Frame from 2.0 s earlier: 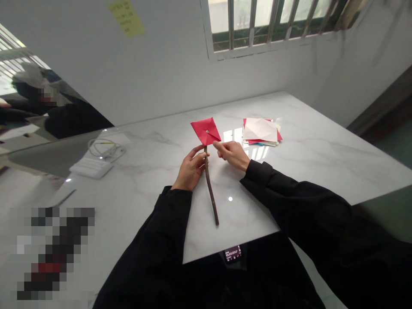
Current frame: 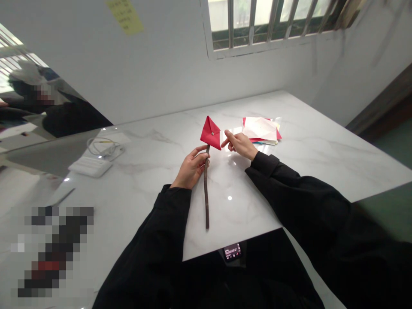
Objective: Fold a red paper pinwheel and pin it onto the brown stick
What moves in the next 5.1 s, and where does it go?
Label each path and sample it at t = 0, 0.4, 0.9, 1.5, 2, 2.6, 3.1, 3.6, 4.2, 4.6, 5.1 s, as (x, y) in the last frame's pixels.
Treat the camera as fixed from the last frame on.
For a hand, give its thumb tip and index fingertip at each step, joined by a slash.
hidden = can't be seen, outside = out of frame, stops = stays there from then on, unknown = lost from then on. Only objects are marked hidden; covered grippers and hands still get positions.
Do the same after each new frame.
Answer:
red paper pinwheel sheet: (210, 133) (212, 134) (213, 135) (216, 137) (216, 136) (214, 135) (199, 126) (194, 127) (186, 139) (186, 141) (202, 147)
brown wooden stick: (206, 187) (206, 188) (205, 189) (205, 191) (204, 190) (205, 189) (208, 179) (211, 179) (217, 187) (219, 188) (227, 200)
small metal pin: (212, 133) (214, 134) (215, 135) (219, 137) (217, 135) (216, 135) (201, 125) (197, 127) (187, 138) (186, 141) (202, 147)
left hand: (209, 155)/(208, 147) (211, 155)/(209, 148) (211, 156)/(210, 149) (213, 157)/(212, 150) (212, 157)/(211, 149) (211, 156)/(210, 148) (204, 150)/(202, 143) (201, 148)/(198, 141) (184, 142)/(186, 143) (185, 141)/(185, 144) (200, 147)/(200, 147)
right hand: (224, 129)/(223, 145) (224, 129)/(222, 136) (225, 130)/(224, 144) (225, 128)/(224, 131) (230, 124)/(227, 138) (227, 128)/(228, 147) (210, 161)/(211, 170) (205, 171)/(210, 176) (210, 182)/(213, 185) (210, 182)/(213, 185) (211, 145)/(207, 150)

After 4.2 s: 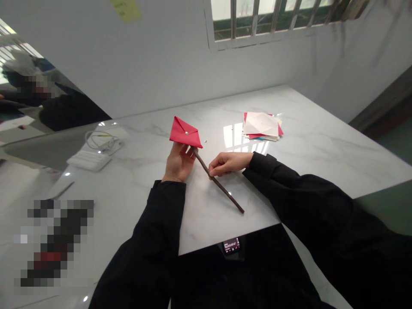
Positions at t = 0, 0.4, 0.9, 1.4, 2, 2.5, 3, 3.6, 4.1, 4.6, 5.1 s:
red paper pinwheel sheet: (185, 133) (186, 135) (202, 141) (206, 144) (211, 141) (210, 144) (207, 147) stops
brown wooden stick: (217, 182) (219, 183) (227, 195) (224, 203) (209, 207) stops
small metal pin: (187, 132) (185, 135) (202, 142) (206, 145) (212, 139) (211, 143) (207, 146) (206, 146) (208, 148) stops
left hand: (183, 136)/(185, 138) (184, 136)/(184, 138) (200, 141)/(200, 142) (204, 144)/(205, 143) (208, 155)/(205, 148) (209, 145)/(208, 141) (206, 145)/(204, 141) (207, 148)/(204, 141) (210, 148)/(207, 142) stops
right hand: (210, 177)/(213, 180) (210, 177)/(213, 180) (211, 139)/(207, 145) (210, 145)/(210, 145) (215, 143)/(213, 141) (213, 146)/(211, 142) (211, 148)/(211, 145) (214, 137)/(216, 129) (211, 149)/(210, 146) stops

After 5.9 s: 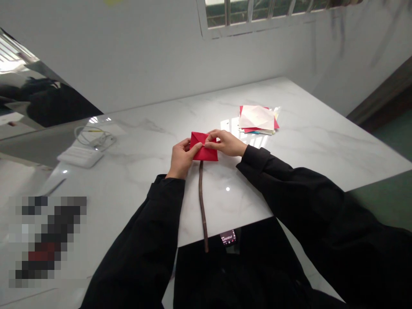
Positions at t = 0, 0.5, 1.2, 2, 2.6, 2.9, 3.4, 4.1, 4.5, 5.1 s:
red paper pinwheel sheet: (204, 147) (202, 147) (205, 146) (201, 146) (197, 145) (198, 143) (195, 138) (200, 144) (203, 142) (199, 137)
small metal pin: (204, 144) (204, 146) (205, 143) (216, 185) (220, 161) (222, 149) (224, 134) hidden hidden hidden
left hand: (205, 144)/(202, 141) (202, 142)/(199, 140) (204, 143)/(201, 141) (200, 142)/(196, 141) (194, 142)/(191, 141) (194, 141)/(191, 140) (193, 140)/(178, 127) (195, 141)/(189, 130) (207, 148)/(186, 124) (189, 139)/(190, 134)
right hand: (205, 146)/(206, 148) (205, 138)/(209, 144) (203, 143)/(206, 144) (204, 135)/(207, 137) (217, 209)/(212, 197) (217, 193)/(217, 201) (228, 134)/(226, 137) (203, 147)/(206, 129) (205, 143)/(211, 123) (214, 131)/(211, 129)

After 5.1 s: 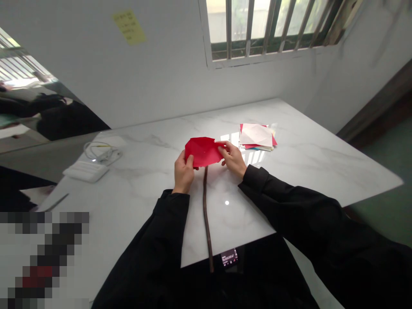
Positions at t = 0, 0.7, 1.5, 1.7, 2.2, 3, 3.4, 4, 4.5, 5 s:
red paper pinwheel sheet: (204, 152) (200, 158) (198, 157) (201, 158) (185, 149) (151, 171) stops
creased white paper sheet: (256, 135) (256, 135) (256, 135) (256, 135) (256, 135) (256, 135) (256, 135) (256, 136) (248, 116) (217, 151)
left hand: (195, 154)/(196, 149) (187, 149)/(189, 154) (180, 146)/(185, 157) (186, 147)/(191, 155) (170, 144)/(178, 145) (168, 167)/(159, 161) (170, 167)/(160, 161) (203, 148)/(207, 152) (207, 151)/(211, 155) (205, 147)/(215, 148)
right hand: (219, 147)/(215, 144) (216, 151)/(215, 143) (213, 152)/(210, 147) (213, 153)/(210, 147) (215, 149)/(212, 146) (208, 160)/(207, 166) (244, 128)/(242, 126) (248, 138)/(248, 133) (254, 116)/(252, 118) (222, 141)/(222, 148)

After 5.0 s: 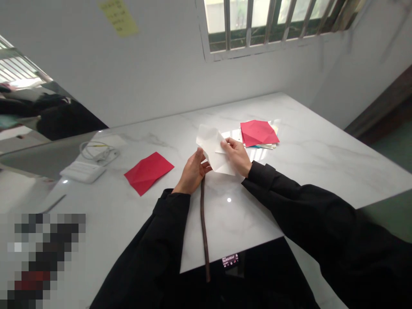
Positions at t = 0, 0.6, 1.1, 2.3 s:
creased white paper sheet: (215, 150) (213, 159) (213, 161) (217, 162)
left hand: (201, 146)/(214, 146) (210, 156)/(207, 149) (204, 153)/(199, 148) (214, 161)/(207, 147)
right hand: (220, 139)/(221, 146) (210, 155)/(210, 158) (209, 164)/(211, 163) (216, 149)/(221, 149)

